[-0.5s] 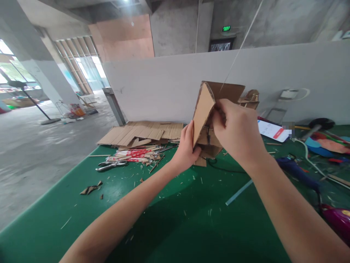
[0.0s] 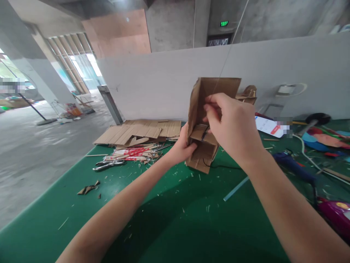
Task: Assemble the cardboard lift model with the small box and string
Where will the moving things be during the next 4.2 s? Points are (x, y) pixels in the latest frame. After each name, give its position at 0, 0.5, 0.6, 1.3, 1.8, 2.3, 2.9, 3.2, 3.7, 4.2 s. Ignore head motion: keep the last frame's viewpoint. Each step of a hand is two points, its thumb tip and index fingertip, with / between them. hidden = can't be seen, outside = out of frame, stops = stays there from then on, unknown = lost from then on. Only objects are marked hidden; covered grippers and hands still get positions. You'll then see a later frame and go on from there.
small cardboard box: (203, 142) (202, 149) (203, 149) (206, 151) (203, 154) (204, 154) (204, 154) (204, 154) (204, 152) hidden
thin wooden skewer: (224, 66) (212, 74) (213, 75) (222, 78) (210, 80) (211, 83) (210, 84) (210, 88) (203, 117) (184, 113)
left hand: (195, 145)/(196, 120) (199, 146)/(204, 132) (199, 147)/(205, 134) (201, 149)/(208, 137) (200, 149)/(205, 139) (200, 149)/(206, 134) (200, 149)/(205, 134) (200, 149)/(206, 134) (200, 147)/(204, 129) unknown
right hand: (207, 108)/(200, 105) (206, 106)/(198, 97) (207, 106)/(200, 93) (210, 104)/(214, 76) (204, 117)/(199, 120) (205, 119)/(201, 119) (205, 119)/(200, 118) (206, 122)/(202, 123) (200, 126)/(208, 140) (196, 154)/(206, 165)

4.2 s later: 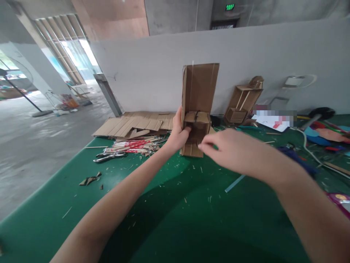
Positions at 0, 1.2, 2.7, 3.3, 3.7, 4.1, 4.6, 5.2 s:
right hand: (202, 146)/(211, 157) (197, 149)/(201, 153) (186, 156)/(185, 152) (185, 156)/(184, 152) (187, 147)/(186, 148) (183, 143)/(184, 145) stops

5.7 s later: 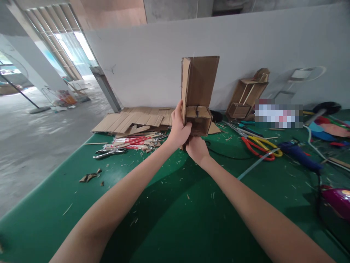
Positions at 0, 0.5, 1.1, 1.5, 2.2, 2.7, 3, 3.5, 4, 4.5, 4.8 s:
tall cardboard frame: (197, 101) (197, 101) (197, 100) (196, 100) (196, 105) (196, 106) (196, 106) (196, 106) (195, 106) (195, 108) (194, 112)
small cardboard box: (199, 121) (198, 121) (198, 120) (198, 120) (197, 126) (195, 134) (195, 135) (195, 132) (198, 120) (202, 101) (205, 87)
black string: (226, 156) (226, 156) (226, 156) (226, 156) hidden hidden hidden hidden (219, 152) (217, 149) (214, 147)
left hand: (187, 124)/(184, 101) (188, 124)/(183, 101) (188, 124)/(184, 100) (188, 124)/(183, 100) (192, 129)/(181, 101) (194, 138)/(180, 105) stops
right hand: (186, 140)/(186, 143) (186, 140)/(186, 142) (188, 142)/(186, 142) (215, 130)/(222, 128) (206, 128)/(202, 118) (202, 138)/(200, 127) (202, 137)/(201, 127) (203, 135)/(203, 128) (206, 120)/(207, 114) (212, 97)/(212, 89) (216, 80)/(216, 71)

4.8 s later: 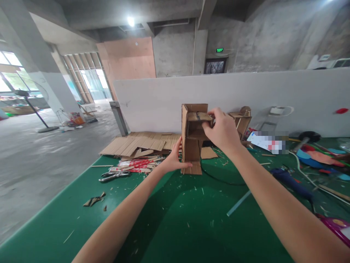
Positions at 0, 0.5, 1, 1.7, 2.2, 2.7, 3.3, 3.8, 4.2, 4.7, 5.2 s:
tall cardboard frame: (192, 141) (192, 140) (192, 141) (193, 138) (193, 134) (190, 133) (194, 135) (192, 133) (191, 142) (192, 138) (192, 138)
small cardboard box: (199, 126) (200, 121) (199, 122) (197, 135) (194, 148) (192, 149) (194, 149) (195, 146) (197, 131) (206, 96) (207, 121)
black string: (208, 174) (205, 171) (203, 170) (207, 172) hidden hidden (208, 176) (208, 176) (207, 176) (207, 145) hidden
left hand: (191, 165)/(182, 136) (191, 165)/(181, 136) (192, 165)/(182, 136) (189, 155)/(183, 136) (189, 151)/(183, 131) (185, 148)/(182, 130) (187, 150)/(184, 134) (196, 158)/(182, 133) (196, 159)/(181, 133) (195, 157)/(180, 133) (194, 155)/(181, 133)
right hand: (206, 122)/(206, 116) (207, 117)/(207, 110) (207, 119)/(207, 112) (205, 134)/(205, 127) (201, 149)/(201, 142) (199, 171)/(201, 155) (199, 155)/(202, 140) (203, 149)/(204, 142) (207, 131)/(206, 123) (219, 93)/(220, 81) unknown

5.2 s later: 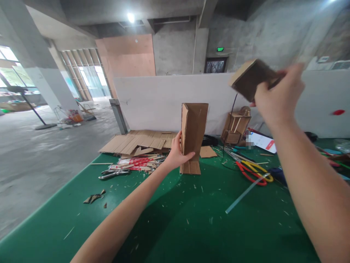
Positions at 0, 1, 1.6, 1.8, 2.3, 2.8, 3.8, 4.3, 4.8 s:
small cardboard box: (208, 119) (207, 148) stops
blue hot glue gun: (279, 176) (279, 176) hidden hidden hidden (279, 175) hidden (271, 166) (262, 170)

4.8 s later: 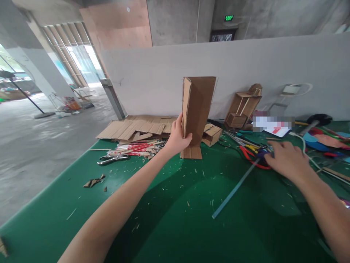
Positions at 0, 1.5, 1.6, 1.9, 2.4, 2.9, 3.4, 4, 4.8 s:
blue hot glue gun: (271, 153) hidden hidden hidden hidden (263, 148) (213, 152) (205, 152) (204, 155)

